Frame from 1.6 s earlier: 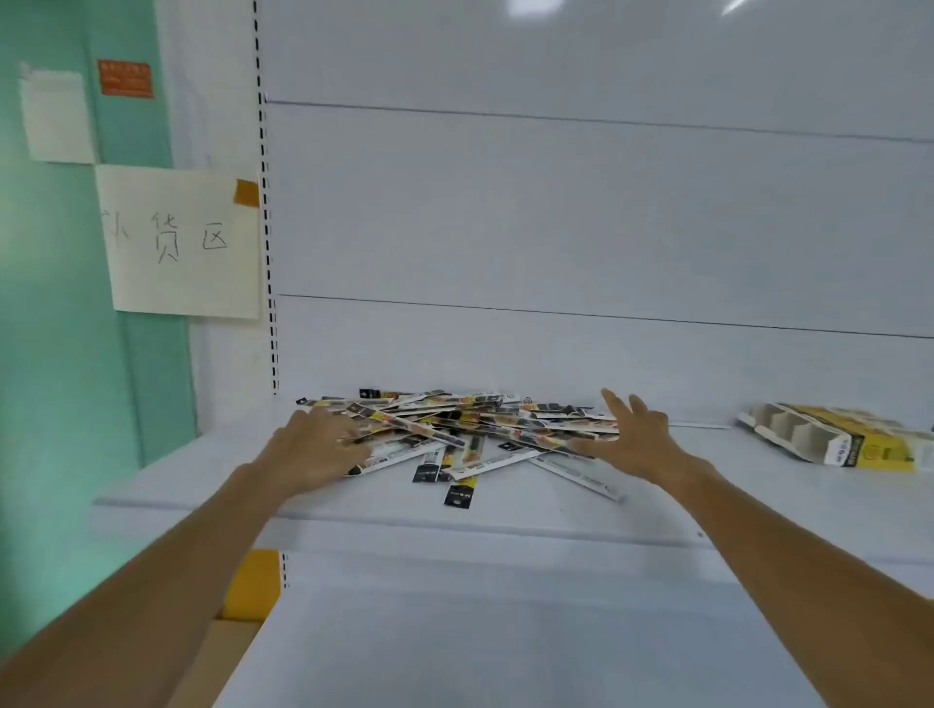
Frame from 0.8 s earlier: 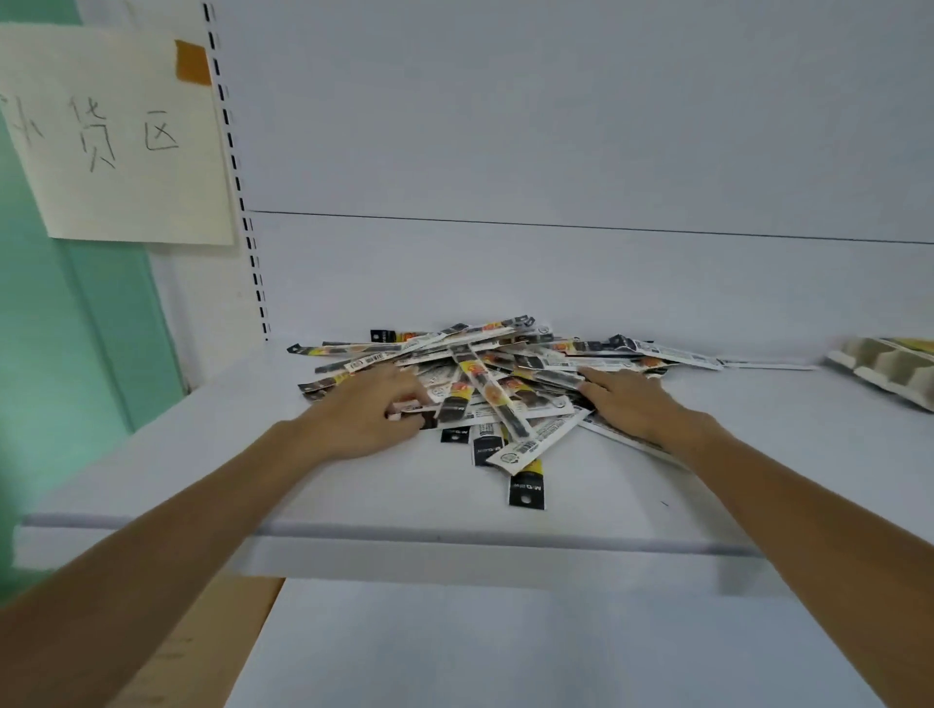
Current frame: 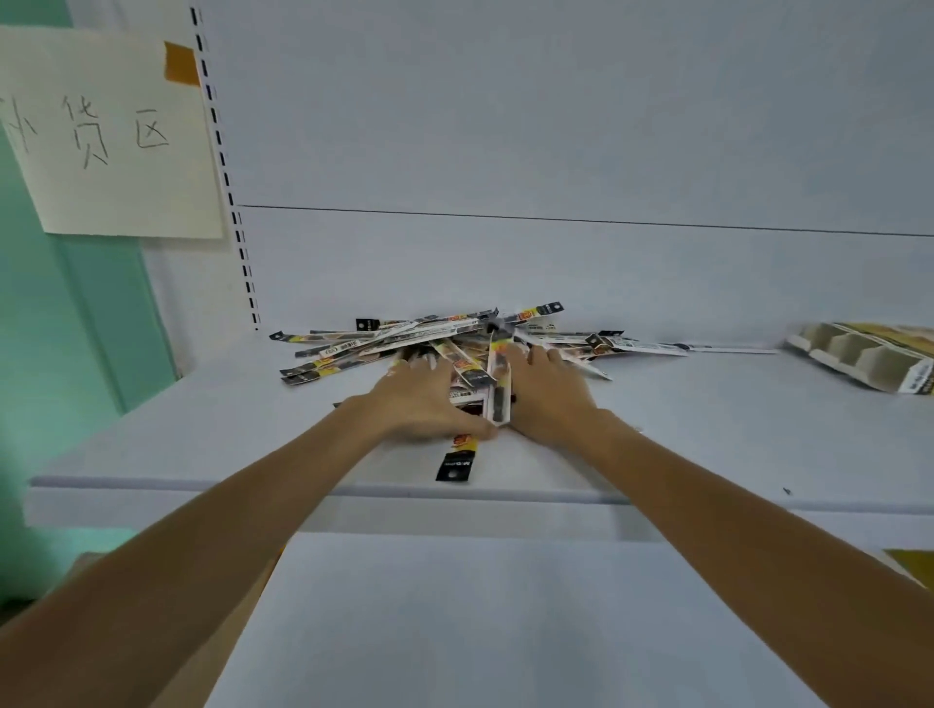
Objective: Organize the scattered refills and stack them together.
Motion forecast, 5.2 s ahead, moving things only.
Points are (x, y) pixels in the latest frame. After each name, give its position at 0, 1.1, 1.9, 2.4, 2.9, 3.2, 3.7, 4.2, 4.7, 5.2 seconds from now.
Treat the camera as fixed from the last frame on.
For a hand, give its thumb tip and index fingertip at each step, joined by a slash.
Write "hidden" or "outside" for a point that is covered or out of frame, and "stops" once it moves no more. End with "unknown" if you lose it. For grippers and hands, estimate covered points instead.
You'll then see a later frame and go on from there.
pile of packaged pen refills: (474, 377) (449, 383) (452, 380) (444, 389) (443, 381) (452, 388) (449, 384) (450, 391) (460, 393) (437, 398)
left hand: (504, 431)/(458, 378) (365, 428)/(427, 399) (425, 400)/(405, 308) (422, 415)/(427, 368) (445, 419)/(463, 379) (447, 425)/(427, 361) (431, 416)/(404, 352) (438, 430)/(422, 363) (436, 431)/(424, 359) (422, 436)/(394, 351)
right hand: (490, 403)/(505, 347) (513, 384)/(503, 371) (478, 398)/(477, 331) (470, 381)/(467, 385) (466, 373)/(498, 384) (502, 376)/(492, 342) (473, 418)/(487, 352) (469, 423)/(458, 351) (521, 387)/(513, 372) (460, 422)/(464, 362)

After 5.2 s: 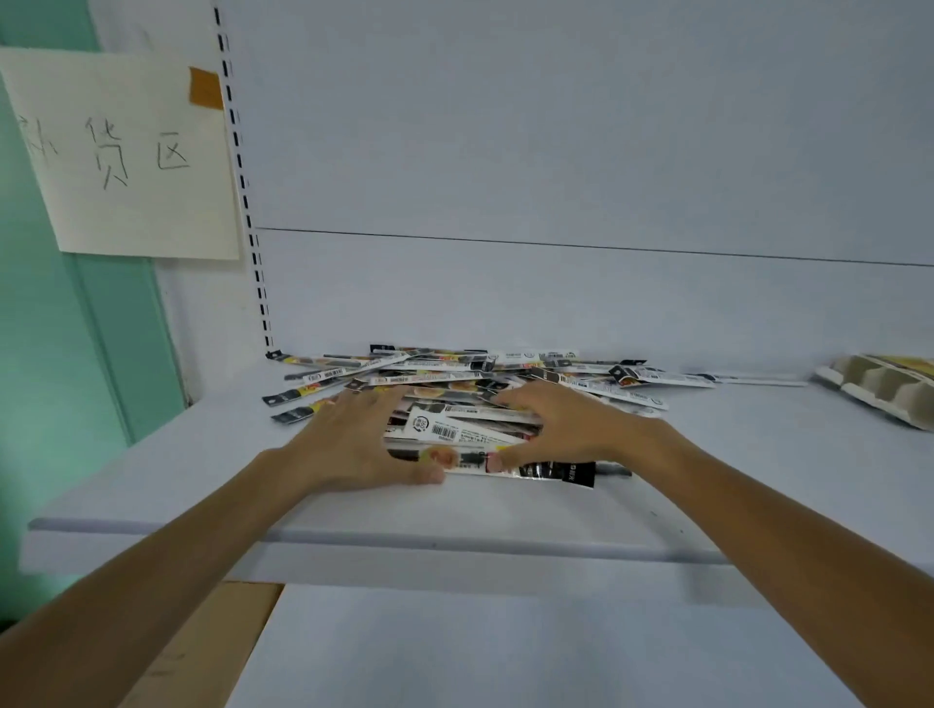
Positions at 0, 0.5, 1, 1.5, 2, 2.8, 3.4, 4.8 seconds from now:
pile of packaged pen refills: (460, 434) (465, 431) (478, 437) (468, 434) (460, 435) (467, 442) (464, 440) (497, 445)
left hand: (447, 477)/(413, 381) (460, 475)/(426, 390) (441, 450)/(425, 388) (460, 463)/(454, 394) (446, 471)/(447, 406) (466, 476)/(435, 430) (363, 402)/(338, 395) (476, 442)/(435, 395)
right hand: (485, 460)/(486, 394) (496, 471)/(459, 399) (484, 374)/(480, 362) (431, 383)/(485, 396) (460, 387)/(467, 371) (461, 412)/(481, 415) (507, 400)/(512, 394) (550, 378)/(568, 405)

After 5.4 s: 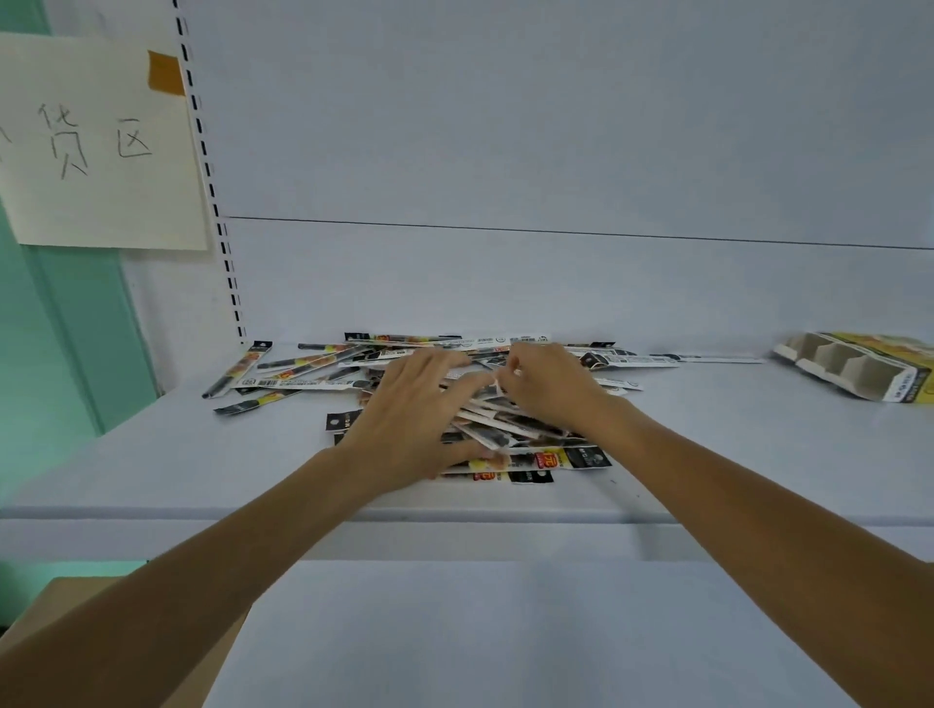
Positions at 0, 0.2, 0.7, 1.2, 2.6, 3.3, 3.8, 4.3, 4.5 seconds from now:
pile of packaged pen refills: (474, 426) (478, 425) (446, 430) (449, 418) (462, 432) stops
left hand: (505, 446)/(487, 378) (526, 453)/(505, 358) (455, 490)/(450, 388) (451, 439)/(408, 350) (433, 425)/(438, 444) (443, 425)/(434, 433) (443, 419)/(420, 434) (452, 405)/(431, 447) (458, 437)/(430, 450)
right hand: (496, 364)/(509, 372) (495, 345)/(495, 359) (439, 424)/(452, 383) (485, 413)/(466, 381) (448, 372)/(436, 375) (393, 372)/(387, 370) (398, 381)/(393, 372) (429, 368)/(440, 355) (437, 375)/(443, 360)

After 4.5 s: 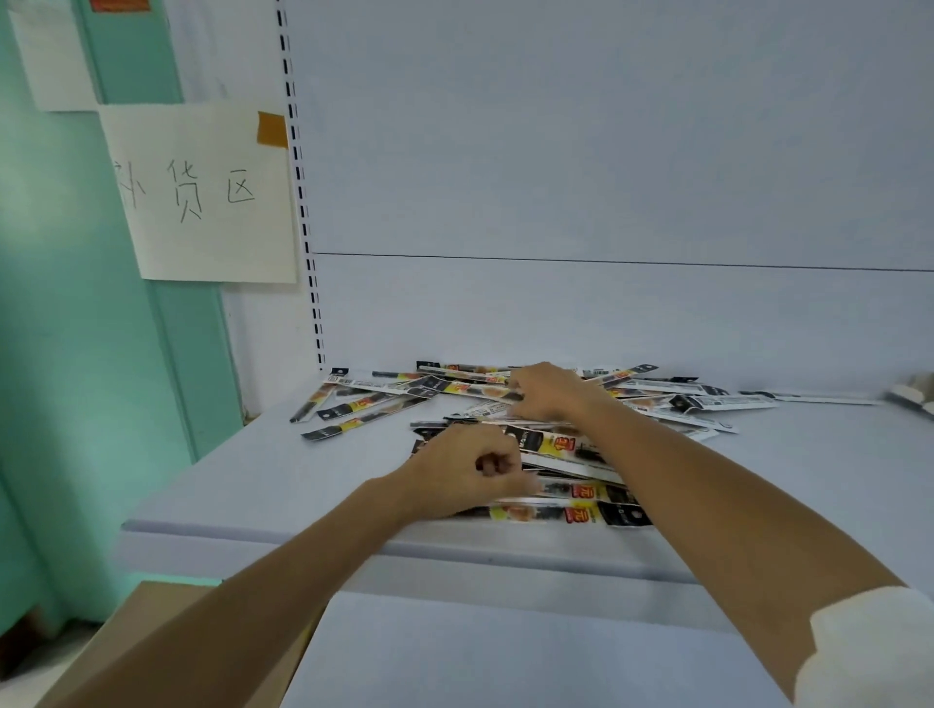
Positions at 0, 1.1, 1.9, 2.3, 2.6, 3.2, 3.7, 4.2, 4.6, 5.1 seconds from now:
pile of packaged pen refills: (533, 470) (529, 453) (556, 457) (555, 465) (534, 467) (534, 464) (535, 454) (546, 449) (540, 455) (536, 457)
left hand: (545, 477)/(512, 487) (533, 486)/(502, 396) (466, 361)/(442, 374) (467, 377)/(450, 402) (483, 391)/(453, 391) (554, 513)/(542, 406) (544, 490)/(536, 404) (554, 491)/(546, 407) (553, 495)/(546, 410) (552, 499)/(535, 393)
right hand: (509, 407)/(514, 392) (507, 408)/(513, 381) (563, 443)/(564, 411) (660, 392)/(657, 423) (585, 431)/(599, 447) (615, 445)/(620, 383) (652, 451)/(643, 388) (647, 431)/(602, 382) (618, 416)/(601, 379) (591, 391)/(593, 375)

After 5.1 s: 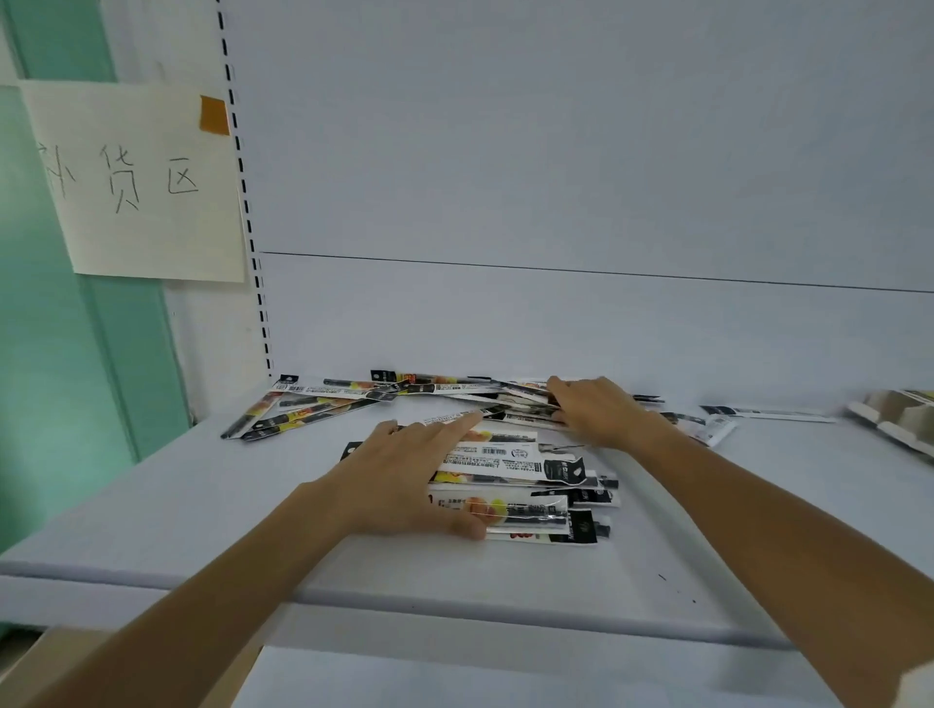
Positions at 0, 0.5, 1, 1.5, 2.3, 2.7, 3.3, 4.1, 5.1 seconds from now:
left hand: (490, 534)/(483, 413) (500, 521)/(467, 421) (477, 506)/(436, 397) (449, 494)/(415, 382) (383, 391)/(385, 392) (394, 390)/(399, 385) (416, 412)/(414, 421) (384, 388)/(385, 418) (462, 460)/(468, 446)
right hand: (548, 408)/(551, 389) (496, 370)/(506, 355) (431, 459)/(444, 406) (534, 447)/(529, 405) (576, 412)/(574, 404) (536, 410)/(542, 409) (475, 420)/(451, 410) (474, 404)/(490, 421) (497, 443)/(483, 426)

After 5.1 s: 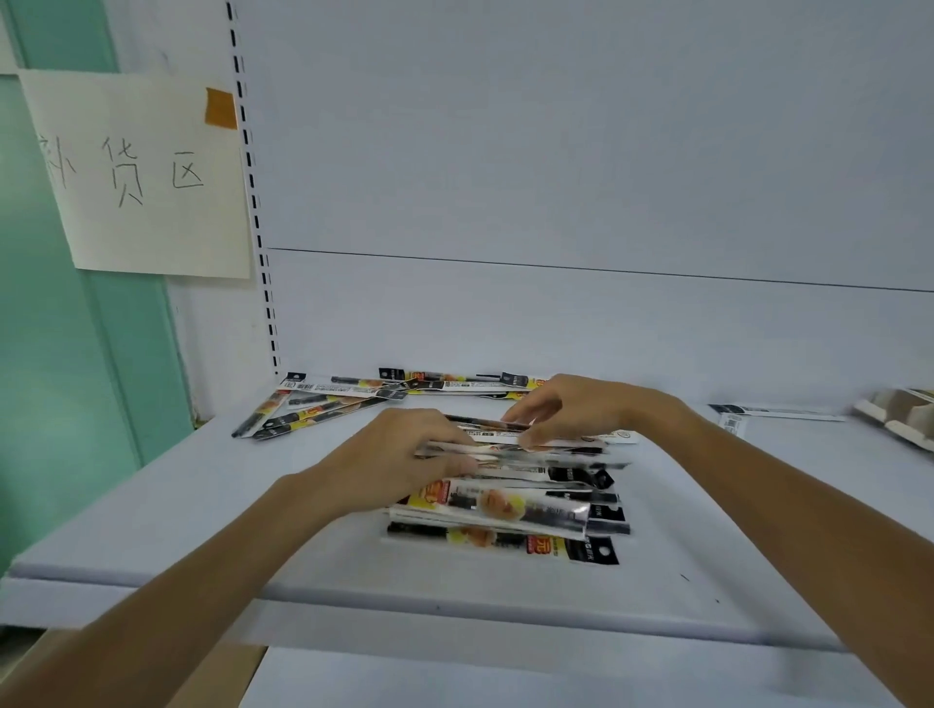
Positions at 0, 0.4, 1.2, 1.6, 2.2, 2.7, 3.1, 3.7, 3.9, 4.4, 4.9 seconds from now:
small bunch of packaged pen refills: (314, 406) (314, 406) (314, 406) (314, 406) (323, 390) (350, 395) (355, 396) (355, 354) (369, 293) (477, 318) (488, 346)
left hand: (483, 460)/(485, 446) (475, 436)/(470, 381) (374, 381)/(381, 391) (418, 374)/(420, 379) (342, 405)/(298, 386) (313, 421)/(322, 412) (339, 429)/(336, 355) (321, 352)/(285, 289) (303, 267)/(266, 210) (486, 382)/(446, 332) (373, 340)/(379, 314)
right hand: (513, 442)/(497, 425) (509, 418)/(493, 419) (629, 384)/(612, 399) (568, 411)/(562, 422) (497, 382)/(503, 373) (443, 403)/(438, 392) (353, 396)/(387, 383) (346, 366)/(350, 368) (363, 298)/(362, 301) (455, 330)/(464, 337) (465, 366)/(459, 349)

